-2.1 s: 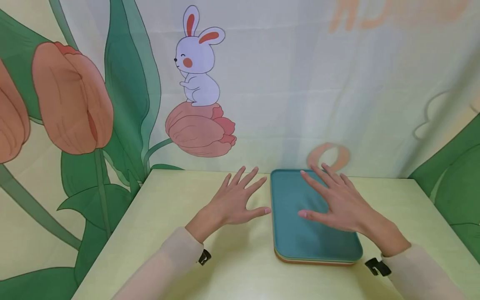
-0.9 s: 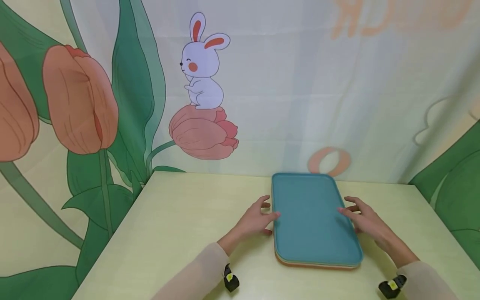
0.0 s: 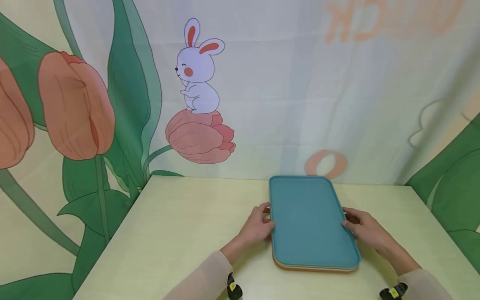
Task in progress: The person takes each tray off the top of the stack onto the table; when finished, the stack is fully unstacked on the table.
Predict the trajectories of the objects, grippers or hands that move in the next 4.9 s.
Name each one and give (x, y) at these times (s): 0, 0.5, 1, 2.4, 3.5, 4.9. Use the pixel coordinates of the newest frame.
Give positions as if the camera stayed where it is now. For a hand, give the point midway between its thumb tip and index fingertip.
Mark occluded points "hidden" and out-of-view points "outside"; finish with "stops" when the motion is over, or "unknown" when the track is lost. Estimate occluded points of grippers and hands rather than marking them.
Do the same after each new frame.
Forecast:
teal tray: (311, 220) (312, 219) (320, 219) (369, 220) (388, 224) (390, 225)
right hand: (334, 209) (336, 209) (344, 210) (394, 212) (418, 216) (372, 206)

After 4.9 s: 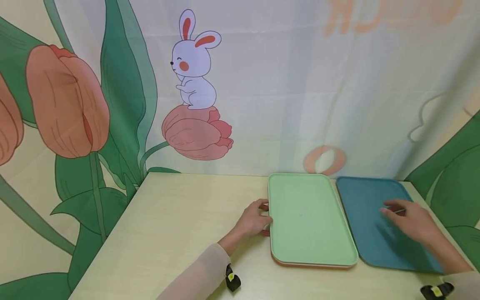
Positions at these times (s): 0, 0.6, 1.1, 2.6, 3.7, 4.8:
light green tray: (310, 217) (310, 217) (313, 217) (305, 216) (260, 211) (237, 212)
left hand: (269, 205) (269, 205) (272, 205) (268, 201) (228, 198) (208, 202)
right hand: (371, 202) (332, 207) (336, 208) stops

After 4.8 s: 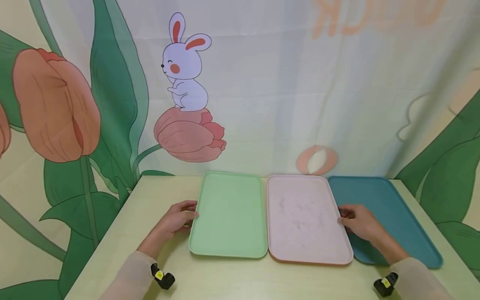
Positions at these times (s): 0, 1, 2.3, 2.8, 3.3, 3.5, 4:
pale pink tray: (307, 217) (307, 217) (307, 217) (300, 218) (295, 220) (296, 219) (289, 218)
left hand: (202, 203) (204, 207) (266, 207) (267, 209) (266, 201) (266, 200) (257, 199)

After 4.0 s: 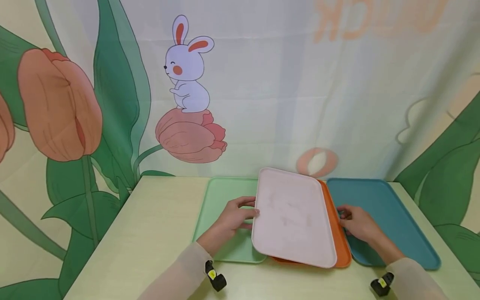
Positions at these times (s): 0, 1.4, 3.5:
pale pink tray: (293, 216) (187, 206) (164, 215)
left hand: (257, 200) (162, 199) (146, 203)

